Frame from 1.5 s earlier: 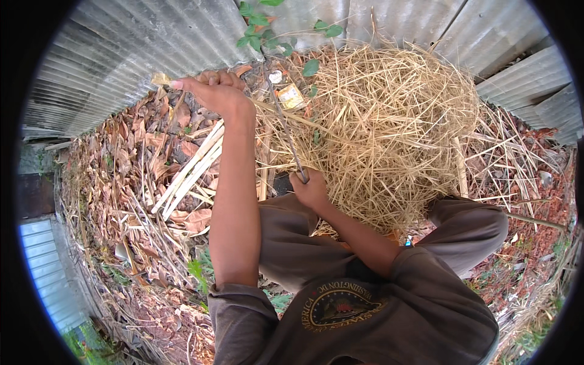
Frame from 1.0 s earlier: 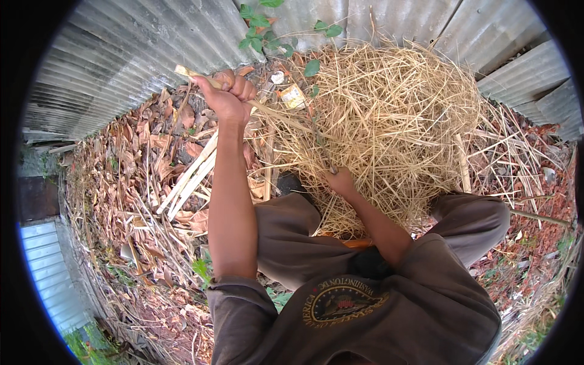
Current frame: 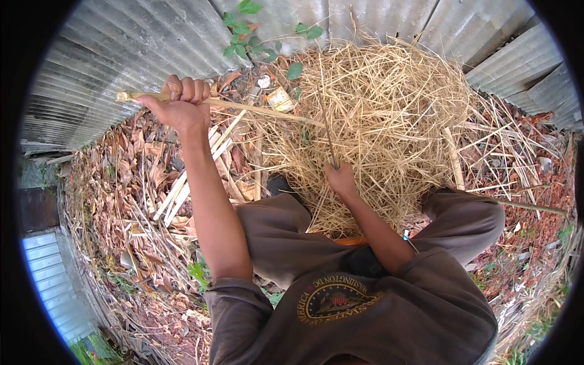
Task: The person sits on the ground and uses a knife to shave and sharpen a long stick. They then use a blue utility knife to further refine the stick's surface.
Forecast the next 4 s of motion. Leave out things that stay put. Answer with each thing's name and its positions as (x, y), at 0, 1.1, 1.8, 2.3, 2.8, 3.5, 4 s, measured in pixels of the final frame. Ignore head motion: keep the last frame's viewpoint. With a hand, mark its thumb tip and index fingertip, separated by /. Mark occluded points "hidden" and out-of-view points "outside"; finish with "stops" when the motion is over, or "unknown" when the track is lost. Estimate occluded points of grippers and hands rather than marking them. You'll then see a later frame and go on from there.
long bamboo stick: (233, 106) (238, 122) (234, 126) (254, 118) (277, 88) (257, 112) (254, 121)
machete: (329, 137) (282, 148) (247, 139) (283, 149) (325, 150) (273, 132) (277, 141)
left hand: (132, 103)/(175, 99) (154, 114)/(177, 114) (154, 124)/(177, 117) (170, 100)/(206, 86) (191, 64)/(232, 68) (168, 90)/(212, 83) (165, 106)/(203, 92)
right hand: (326, 165)/(330, 174) (286, 174)/(293, 181) (255, 171)/(261, 177) (287, 170)/(292, 177) (316, 167)/(320, 172) (272, 169)/(277, 176) (272, 170)/(274, 175)

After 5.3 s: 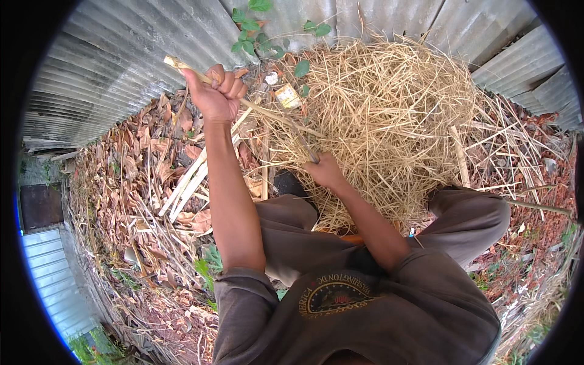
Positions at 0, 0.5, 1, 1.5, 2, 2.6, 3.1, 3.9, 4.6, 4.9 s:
long bamboo stick: (251, 105) (261, 93) (254, 102) (257, 100) (266, 93) (229, 101) (252, 99) (258, 104) (269, 106) (267, 104)
machete: (298, 132) (288, 112) (304, 134) (302, 132) (328, 144) (336, 134) (311, 118) (305, 140) (298, 130) (309, 133)
left hand: (180, 71)/(216, 88) (189, 61)/(229, 74) (184, 70)/(223, 84) (188, 64)/(225, 79) (196, 55)/(232, 73) (150, 92)/(183, 86) (177, 82)/(216, 82) (172, 107)/(211, 97) (182, 103)/(216, 94) (179, 105)/(214, 94)
right hand: (308, 165)/(315, 170) (300, 158)/(307, 166) (311, 163)/(317, 170) (311, 165)/(316, 170) (331, 170)/(335, 176) (337, 161)/(340, 167) (316, 164)/(323, 174) (302, 167)/(308, 173) (294, 164)/(300, 173) (303, 168)/(308, 176)

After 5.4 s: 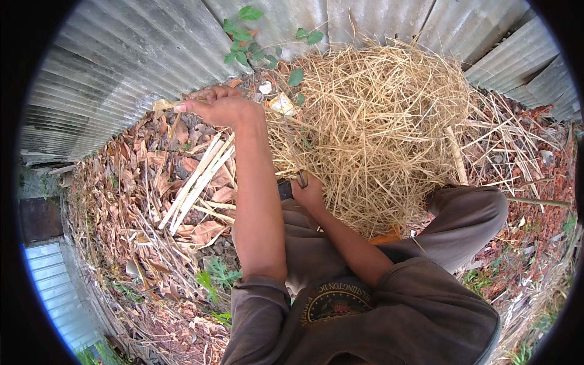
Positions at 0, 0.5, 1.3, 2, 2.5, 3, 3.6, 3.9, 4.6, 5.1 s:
long bamboo stick: (266, 112) (256, 105) (249, 105) (271, 114) (274, 110) (268, 117) (268, 114) (270, 117) (278, 116) (241, 125)
machete: (293, 151) (288, 131) (336, 142) (314, 145) (287, 132) (309, 150) (317, 149) (320, 155) (336, 158) (335, 157)
left hand: (176, 116)/(213, 104) (181, 81)/(218, 92) (160, 80)/(199, 89) (201, 73)/(234, 95) (207, 68)/(238, 92) (202, 79)/(233, 99) (202, 74)/(233, 95) (203, 76)/(233, 98) (212, 70)/(241, 91) (148, 111)/(184, 105)
right hand: (296, 179)/(299, 184) (305, 174)/(311, 180) (337, 173)/(341, 180) (318, 181)/(321, 185) (305, 183)/(314, 190) (315, 183)/(322, 188) (319, 181)/(325, 187) (325, 183)/(327, 189) (344, 182)/(348, 189) (340, 186)/(343, 190)

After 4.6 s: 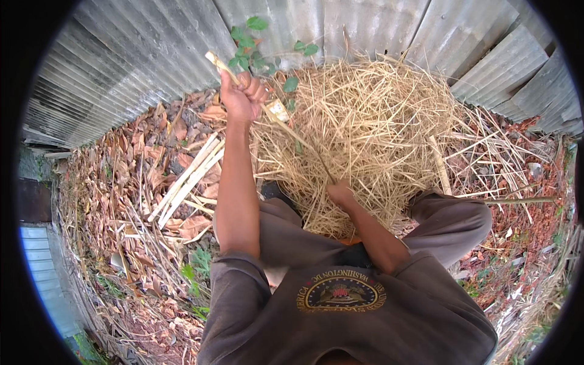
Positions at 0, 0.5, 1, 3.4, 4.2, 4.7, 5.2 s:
long bamboo stick: (269, 113) (238, 117) (216, 149) (269, 185) (279, 180) (303, 172) (320, 167)
machete: (323, 164) (321, 162) (482, 202) (441, 302) (441, 302) (441, 302) hidden
left hand: (218, 70)/(241, 89) (161, 96)/(192, 95) (92, 191)/(105, 187) (123, 273)/(139, 278) (130, 269)/(145, 273) (134, 249)/(151, 253) (182, 254)/(193, 254)
right hand: (328, 184)/(331, 190) (324, 187)/(327, 192) (471, 231)/(471, 234) unknown

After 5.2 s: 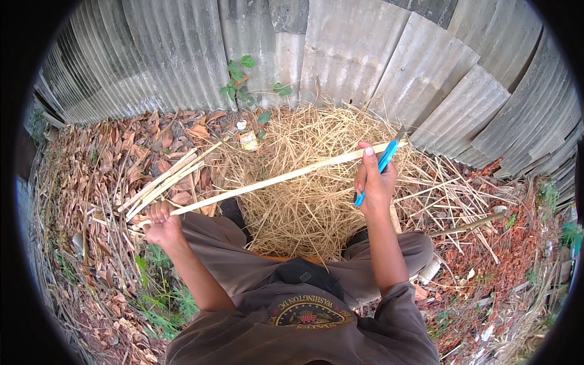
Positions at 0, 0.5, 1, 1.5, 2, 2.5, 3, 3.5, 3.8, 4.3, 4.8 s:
long bamboo stick: (269, 182) (301, 178) (303, 189) (294, 160) (291, 170) (292, 172) (290, 179) (291, 185) (296, 189) (283, 178) (280, 178)
blue utility knife: (381, 164) (381, 139) (359, 140) (347, 126) (332, 133) (330, 142) (328, 146) (345, 133) (354, 130) (384, 119) (319, 145)
left hand: (143, 224)/(152, 222) (274, 278)/(282, 284) (331, 156)/(332, 169) (312, 129)/(320, 137) (309, 139)/(319, 143) (311, 142)/(314, 148) (310, 148)/(313, 155) (312, 156)/(315, 163) (318, 159)/(321, 166) (302, 147)/(306, 154) (298, 147)/(303, 150)
right hand: (369, 147)/(359, 148) (369, 126)/(365, 133) (345, 131)/(345, 140) (341, 130)/(350, 131) (323, 134)/(338, 138) (316, 145)/(339, 147) (315, 150)/(336, 147) (333, 135)/(352, 137) (344, 130)/(361, 133) (376, 108)/(381, 124) (304, 151)/(326, 149)

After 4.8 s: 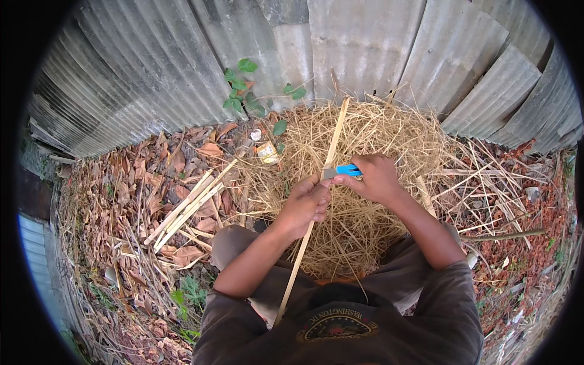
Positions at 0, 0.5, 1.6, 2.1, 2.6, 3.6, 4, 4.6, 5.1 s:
long bamboo stick: (312, 224) (316, 227) (315, 220) (310, 214) (321, 212) (329, 223) (338, 225) (329, 217) (327, 222)
blue utility knife: (351, 171) (352, 169) (350, 168) (374, 151) (357, 170) (362, 160) (383, 135) (362, 174) (358, 174)
left hand: (328, 182)/(334, 183) (333, 186)/(336, 192) (311, 179)/(332, 191) (334, 194)/(329, 189) (331, 186)/(339, 199) (348, 210)/(341, 212) (358, 222)/(346, 223) (340, 197)/(336, 210) (340, 203)/(332, 216)
right hand: (336, 183)/(360, 173) (337, 175)/(364, 163) (335, 180)/(362, 167) (358, 158)/(383, 157) (340, 181)/(367, 175) (346, 180)/(372, 159) (369, 144)/(392, 137) (345, 184)/(371, 176) (342, 194)/(370, 173)

